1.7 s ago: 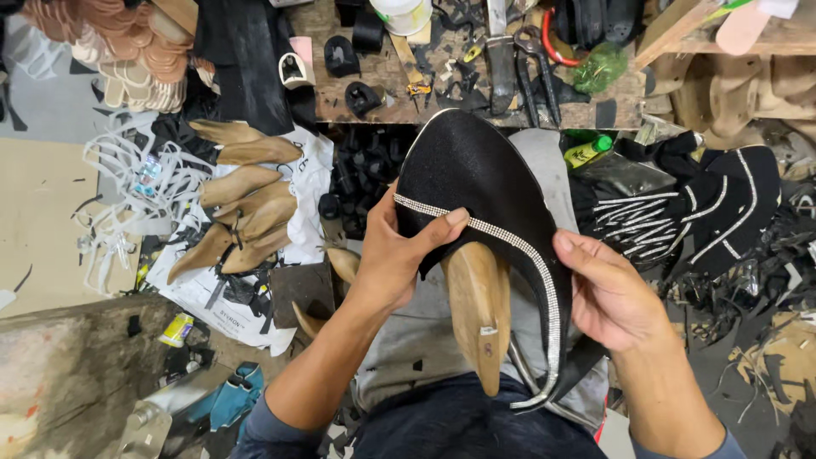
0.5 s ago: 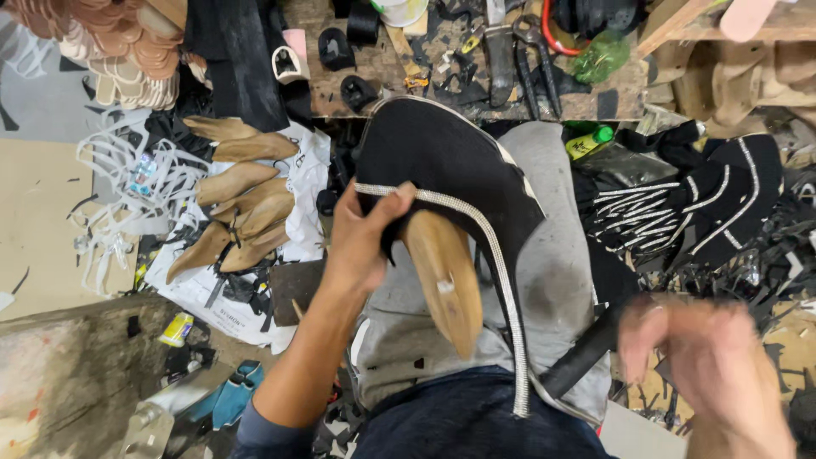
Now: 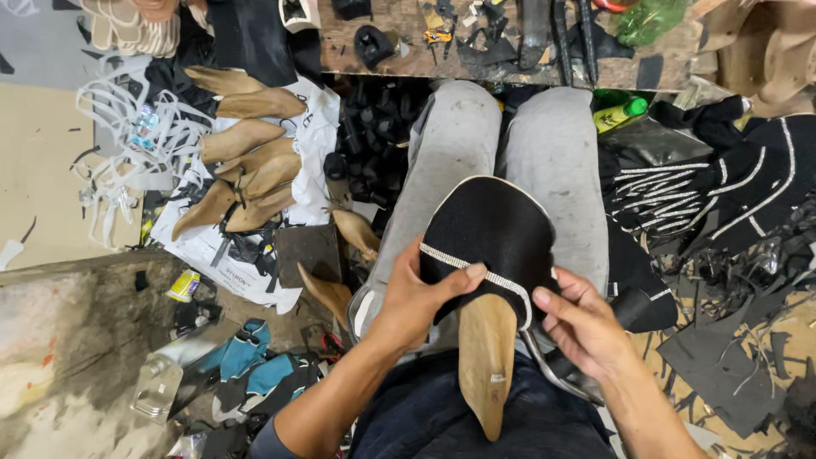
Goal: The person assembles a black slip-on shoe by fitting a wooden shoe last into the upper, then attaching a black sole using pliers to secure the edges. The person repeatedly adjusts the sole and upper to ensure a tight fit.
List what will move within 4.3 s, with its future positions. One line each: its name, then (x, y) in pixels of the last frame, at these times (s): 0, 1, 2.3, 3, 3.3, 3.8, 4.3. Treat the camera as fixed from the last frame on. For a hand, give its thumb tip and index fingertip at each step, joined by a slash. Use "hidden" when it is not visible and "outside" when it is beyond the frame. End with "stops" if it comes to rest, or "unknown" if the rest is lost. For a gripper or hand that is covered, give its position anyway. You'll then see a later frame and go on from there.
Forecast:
black shoe upper with rhinestone strap: (490, 240) (503, 324) (493, 261) (482, 269) (476, 286) (511, 266) (501, 256)
wooden shoe last with black insole: (487, 347) (490, 395) (488, 369) (478, 375) (476, 383) (491, 378) (489, 371)
left hand: (477, 270)/(470, 236) (445, 356)/(443, 345) (440, 301)/(445, 306) (458, 301)/(467, 292) (464, 306)/(477, 287) (450, 299)/(450, 311) (453, 298)/(455, 303)
right hand: (539, 294)/(528, 276) (557, 366)/(546, 337) (544, 309)/(527, 295) (528, 314)/(514, 300) (524, 323)/(503, 294) (547, 315)/(532, 295) (537, 309)/(523, 294)

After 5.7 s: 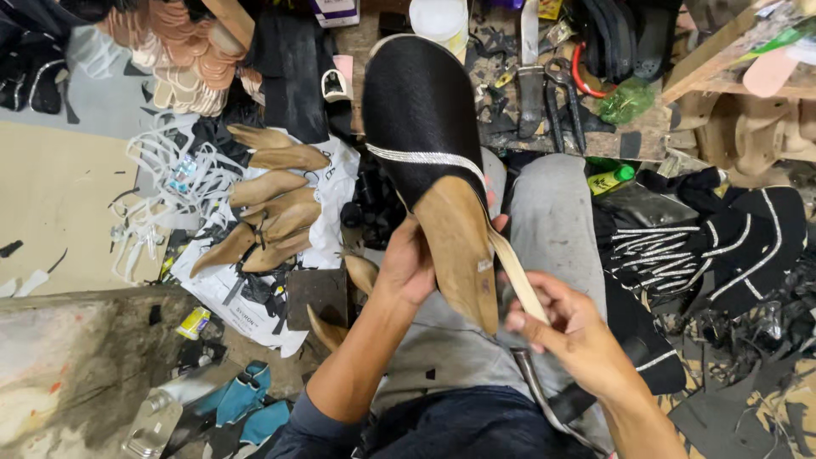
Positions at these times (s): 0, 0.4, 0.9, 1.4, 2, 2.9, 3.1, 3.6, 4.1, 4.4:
black shoe upper with rhinestone strap: (421, 112) (379, 101) (382, 132) (479, 241) (491, 310) (507, 396) (506, 365) (509, 337) (494, 316) (495, 317)
wooden shoe last with black insole: (456, 242) (424, 210) (416, 245) (483, 349) (489, 425) (495, 337) (493, 447) (494, 451) (489, 432) (490, 433)
left hand: (423, 198)/(474, 185) (393, 181)/(427, 155) (399, 201)/(443, 183) (460, 295)/(507, 298) (461, 361)/(472, 346) (447, 378)/(444, 377) (444, 376)/(441, 385) (443, 371)/(440, 386) (439, 355)/(439, 378) (439, 354)/(441, 376)
right hand: (506, 319)/(497, 280) (515, 335)/(505, 308) (484, 378)/(463, 342) (526, 298)/(496, 258) (533, 364)/(515, 345) (561, 424)/(552, 384) (568, 409)/(561, 382) (567, 395)/(555, 382) (549, 378)/(532, 369) (546, 376)/(530, 364)

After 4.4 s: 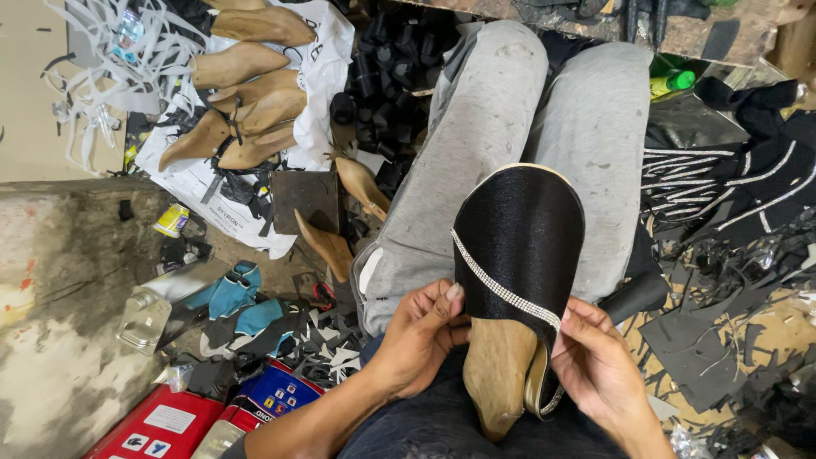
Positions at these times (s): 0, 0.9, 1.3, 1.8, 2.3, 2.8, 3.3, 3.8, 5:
black shoe upper with rhinestone strap: (518, 249) (440, 273) (461, 287) (496, 176) (687, 45) (653, 32) (634, 22) (601, 44) (578, 74)
wooden shoe last with black insole: (498, 367) (436, 387) (466, 391) (480, 283) (634, 69) (586, 59) (574, 51) (559, 73) (540, 65)
left hand: (452, 288)/(452, 311) (442, 320)/(462, 324) (504, 295)/(532, 324) (459, 197)/(473, 178) (619, 91)/(617, 65) (568, 91)/(591, 23) (562, 90)/(577, 13) (557, 98)/(576, 35) (544, 102)/(562, 22)
right hand: (563, 313)/(546, 299) (520, 320)/(516, 315) (536, 326)/(522, 325) (724, 206)/(724, 178) (611, 108)/(647, 48) (603, 95)/(611, 80) (591, 89)/(596, 69) (577, 84)/(589, 3) (570, 47)/(578, 36)

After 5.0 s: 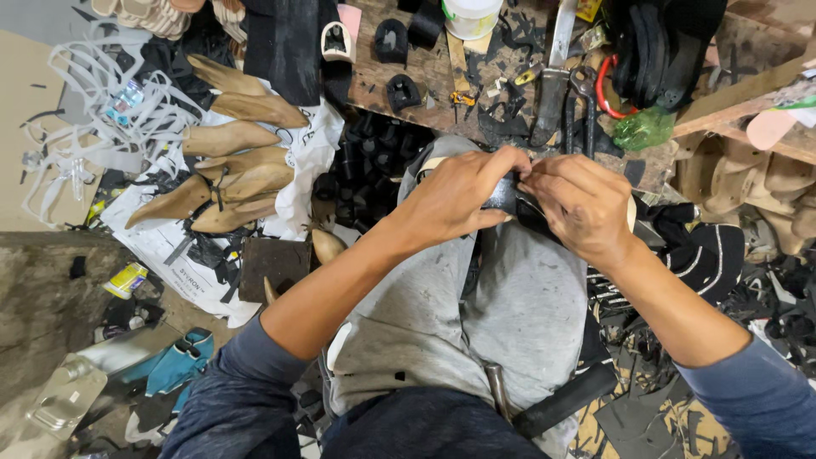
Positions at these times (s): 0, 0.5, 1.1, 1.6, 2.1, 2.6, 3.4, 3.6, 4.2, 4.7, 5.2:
black shoe upper with rhinestone strap: (533, 204) (613, 195) (597, 197) (532, 198) (496, 200) (453, 172) (500, 208) (481, 256) (430, 199) (440, 110) (436, 98)
wooden shoe last with black insole: (505, 194) (505, 199) (547, 230) (510, 263) (490, 265) (462, 282) (530, 310) (498, 332) (452, 264) (464, 183) (462, 174)
left hand: (508, 220)/(521, 169) (508, 225)/(515, 178) (536, 270)/(531, 209) (508, 294)/(488, 232) (480, 276)/(457, 220) (386, 210)/(498, 229) (426, 223)/(470, 180) (475, 250)/(498, 208) (423, 215)/(417, 168) (434, 86)/(433, 64) (427, 79)/(425, 56)
right hand: (527, 184)/(532, 179) (522, 221)/(529, 196) (557, 275)/(554, 226) (533, 270)/(529, 237) (497, 267)/(519, 234) (461, 361)/(480, 338) (555, 329)/(509, 289) (537, 322)/(493, 306) (492, 297)/(481, 274) (476, 268)/(518, 222) (461, 219)/(499, 164)

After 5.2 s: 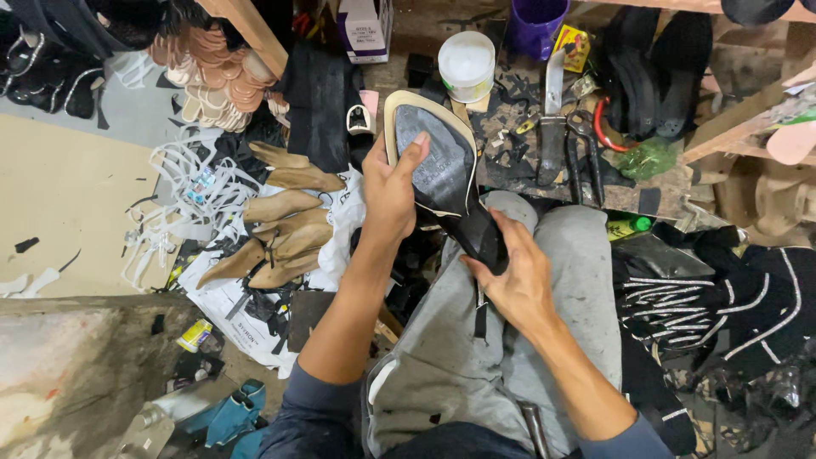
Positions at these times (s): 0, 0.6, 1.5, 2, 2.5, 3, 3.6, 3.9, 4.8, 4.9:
black shoe upper with rhinestone strap: (431, 156) (399, 165) (498, 157) (510, 168) (566, 191) (570, 213) (592, 284) (583, 256) (565, 258) (553, 261)
wooden shoe last with black insole: (462, 217) (439, 228) (495, 217) (502, 222) (535, 247) (541, 266) (570, 294) (561, 271) (549, 277) (538, 278)
black-handled metal pliers: (583, 153) (583, 153) (585, 142) (645, 117) outside (665, 328) (724, 384) (686, 335) (594, 301) (585, 307)
left hand: (422, 141)/(420, 123) (384, 148)/(388, 137) (492, 150)/(483, 103) (505, 162)/(497, 114) (559, 194)/(559, 134) (578, 231)/(581, 172) (598, 300)/(625, 259) (592, 273)/(620, 220) (551, 254)/(607, 212) (553, 237)/(598, 218)
right hand: (466, 257)/(493, 205) (493, 311)/(508, 270) (564, 162)/(581, 137) (627, 136)/(628, 133) (757, 249)/(782, 237) (640, 321)/(612, 297) (679, 371)/(654, 353) (637, 325)/(640, 318) (559, 305)/(584, 297) (551, 311)/(576, 303)

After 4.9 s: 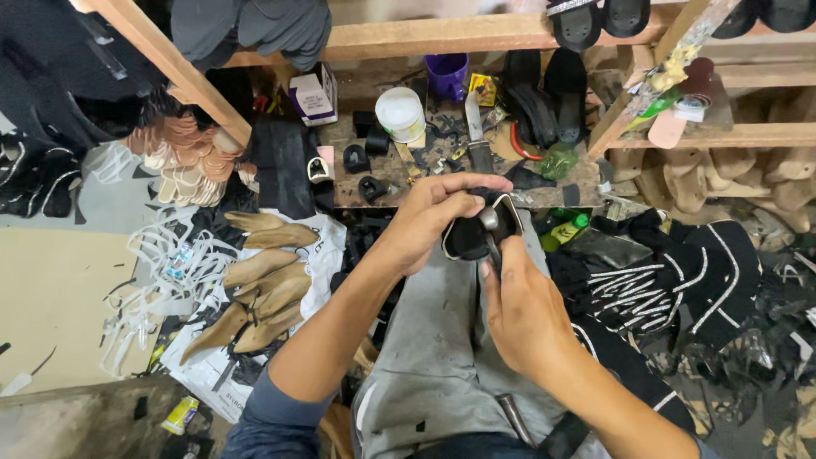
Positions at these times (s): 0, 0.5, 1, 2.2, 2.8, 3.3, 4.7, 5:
black shoe upper with rhinestone strap: (477, 227) (492, 198) (484, 273) (442, 262) (429, 203) (412, 195) (523, 232) (523, 227)
wooden shoe last with black insole: (469, 242) (480, 239) (479, 320) (508, 318) (457, 301) (449, 287) (430, 239) (432, 231)
black-handled metal pliers: (493, 242) (528, 267) (512, 255) (457, 402) (457, 402) (457, 402) (543, 269) (539, 256)
left hand: (471, 206)/(501, 187) (484, 186)/(483, 109) (487, 267)/(488, 243) (398, 242)/(433, 185) (374, 245)/(481, 232) (366, 239)/(469, 235) (507, 257)/(515, 220) (506, 247)/(513, 211)
right hand: (485, 267)/(503, 257) (518, 287)/(523, 279) (523, 277)/(521, 292) (544, 346)/(496, 329) (450, 346)/(481, 291) (504, 318)/(507, 300) (537, 294)/(532, 283) (521, 275)/(533, 269)

